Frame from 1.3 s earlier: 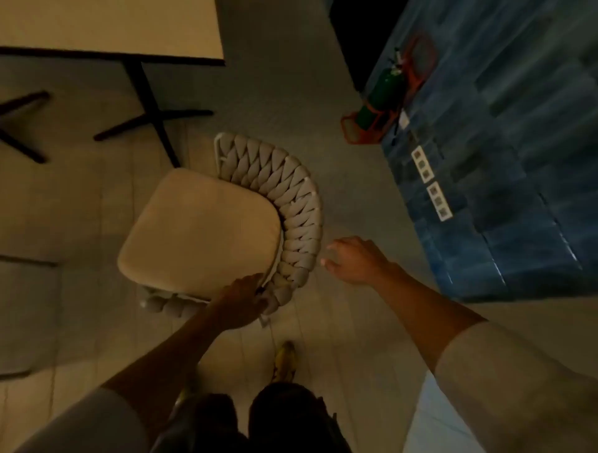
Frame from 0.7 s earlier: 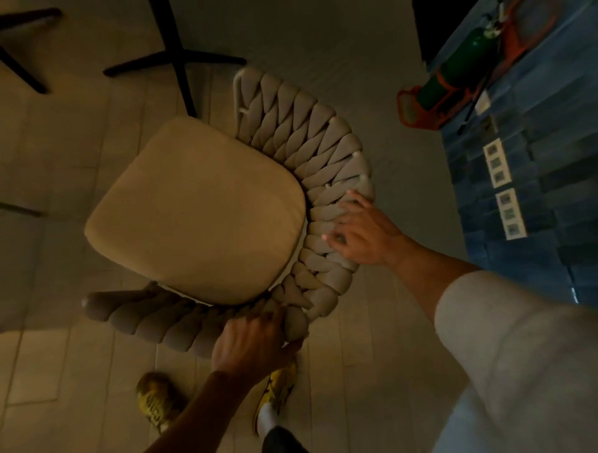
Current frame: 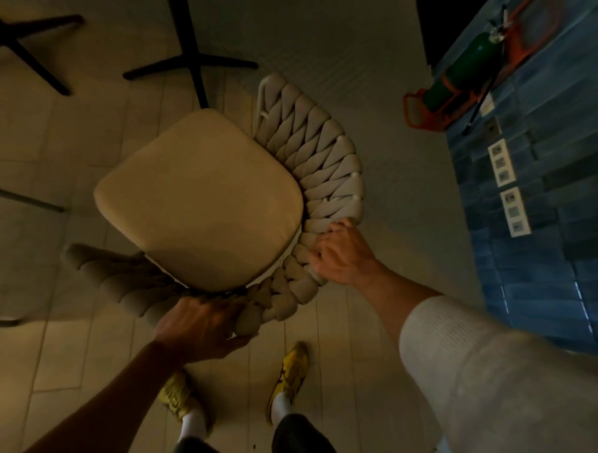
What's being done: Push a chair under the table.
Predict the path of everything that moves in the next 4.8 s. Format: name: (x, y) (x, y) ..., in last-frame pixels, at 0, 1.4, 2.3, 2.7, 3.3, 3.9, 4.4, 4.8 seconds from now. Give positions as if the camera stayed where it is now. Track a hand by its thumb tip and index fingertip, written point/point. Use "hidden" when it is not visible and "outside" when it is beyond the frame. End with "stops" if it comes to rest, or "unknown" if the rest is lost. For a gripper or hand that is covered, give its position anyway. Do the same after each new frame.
beige woven-back chair: (220, 213) (164, 238) (110, 269) (96, 280) (86, 280) (72, 293) (83, 281) (84, 264)
left hand: (251, 333)/(246, 302) (64, 313)/(3, 319) outside outside outside (34, 401)/(33, 394) (33, 384)/(34, 385) (30, 363)/(10, 383)
right hand: (311, 249)/(324, 256) (298, 224)/(327, 214) (223, 309)/(265, 303) (193, 329)/(247, 321) (175, 319)/(240, 316) (104, 408)/(143, 370) (117, 368)/(143, 370) (115, 348)/(144, 350)

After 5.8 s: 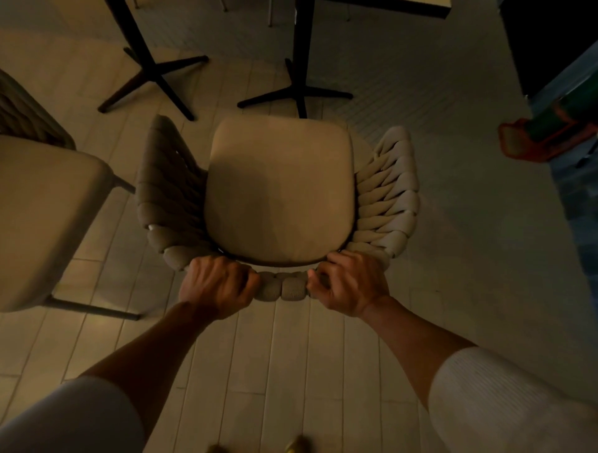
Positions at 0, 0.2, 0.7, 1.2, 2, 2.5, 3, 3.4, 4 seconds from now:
beige woven-back chair: (280, 205) (280, 197) (280, 177) (283, 153) (287, 132) (289, 113) (292, 102) (293, 98) (301, 94)
left hand: (250, 276)/(237, 284) (247, 260)/(239, 266) (254, 214)/(240, 223) (253, 169)/(243, 176) (252, 128)/(252, 133) (259, 98)/(260, 103) (273, 84)/(270, 83) (270, 91)/(267, 87) (243, 82)/(242, 65)
right hand: (311, 267)/(328, 277) (314, 251)/(328, 263) (313, 214)/(323, 227) (311, 170)/(320, 183) (312, 132)/(321, 146) (317, 102)/(326, 117) (322, 87)/(330, 100) (322, 83)/(332, 101) (297, 102)/(313, 76)

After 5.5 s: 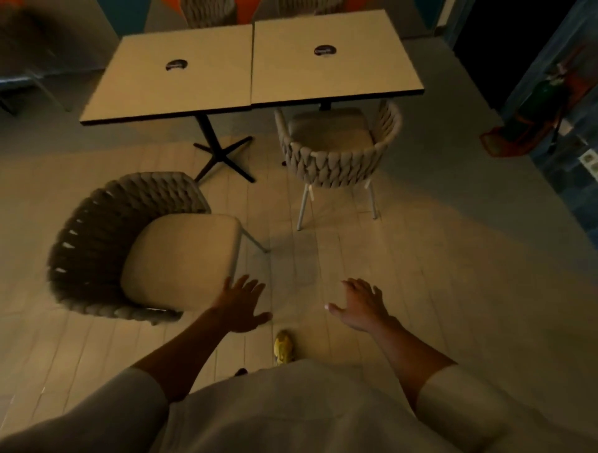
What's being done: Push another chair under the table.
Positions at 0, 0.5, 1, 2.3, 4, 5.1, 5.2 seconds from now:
beige woven-back chair: (154, 254) (154, 254) (154, 254) (154, 258) (194, 275) (199, 283) (203, 283)
left hand: (272, 311)/(263, 278) (189, 334)/(175, 296) (78, 332)/(70, 302) (88, 313)/(95, 306) (102, 330)/(127, 305) (136, 355)/(142, 344) (152, 366)/(153, 356)
right hand: (326, 303)/(343, 279) (242, 313)/(258, 279) (139, 321)/(166, 290) (127, 335)/(125, 317) (154, 346)/(190, 319) (174, 367)/(169, 347) (194, 372)/(187, 354)

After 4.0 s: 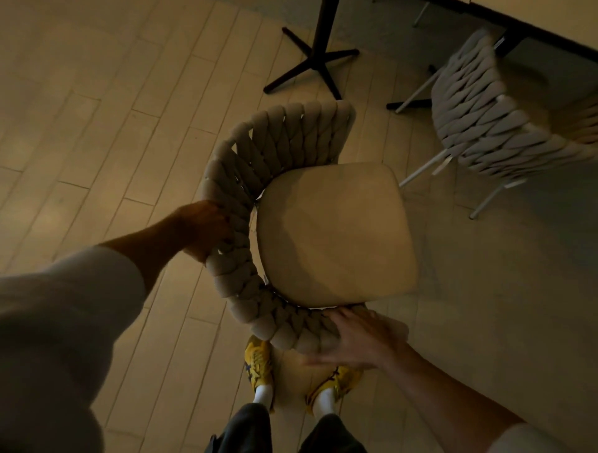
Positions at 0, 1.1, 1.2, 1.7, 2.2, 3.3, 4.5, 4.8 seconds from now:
beige woven-back chair: (313, 234) (315, 247) (320, 249) (334, 262) (332, 265) (330, 262) (327, 241) (325, 238)
left hand: (202, 284)/(228, 251) (247, 338)/(248, 318) (268, 361)/(264, 342) (316, 404)/(305, 382) (322, 392)/(311, 364) (241, 236)/(227, 233) (294, 322)/(287, 323) (295, 308)/(278, 321)
right hand: (305, 356)/(324, 308) (292, 368)/(286, 336) (320, 385)/(309, 353) (379, 402)/(371, 384) (435, 333)/(456, 341) (434, 330)/(461, 337) (355, 331)/(355, 337) (353, 321)/(354, 333)

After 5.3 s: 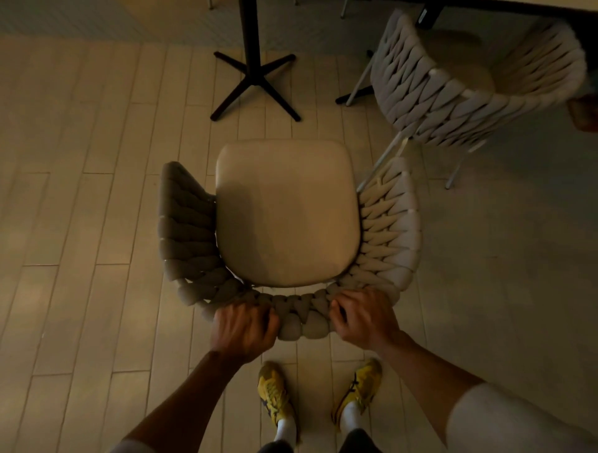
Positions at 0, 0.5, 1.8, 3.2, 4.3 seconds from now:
beige woven-back chair: (288, 234) (279, 197) (266, 132) (265, 70) (240, 38)
left hand: (273, 313)/(258, 327) (261, 267)/(254, 271) (247, 184)/(240, 189) (243, 111)/(236, 117) (188, 85)/(191, 73)
right hand: (335, 301)/(343, 314) (325, 254)/(333, 263) (299, 179)/(310, 188) (297, 110)/(306, 120) (243, 88)/(266, 75)

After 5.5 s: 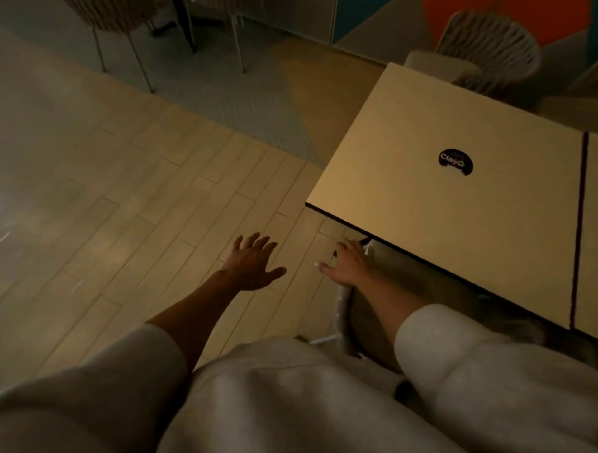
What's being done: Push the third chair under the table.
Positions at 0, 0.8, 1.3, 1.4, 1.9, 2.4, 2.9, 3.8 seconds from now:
left hand: (284, 267)/(273, 239) (258, 124)/(261, 109) (281, 67)/(285, 58) (288, 45)/(290, 38) (312, 3)/outside outside outside outside
right hand: (316, 262)/(337, 244) (290, 140)/(320, 136) (318, 87)/(341, 90) (324, 67)/(346, 71) (343, 31)/(361, 40) (371, 10)/(389, 23) outside/(433, 0) outside

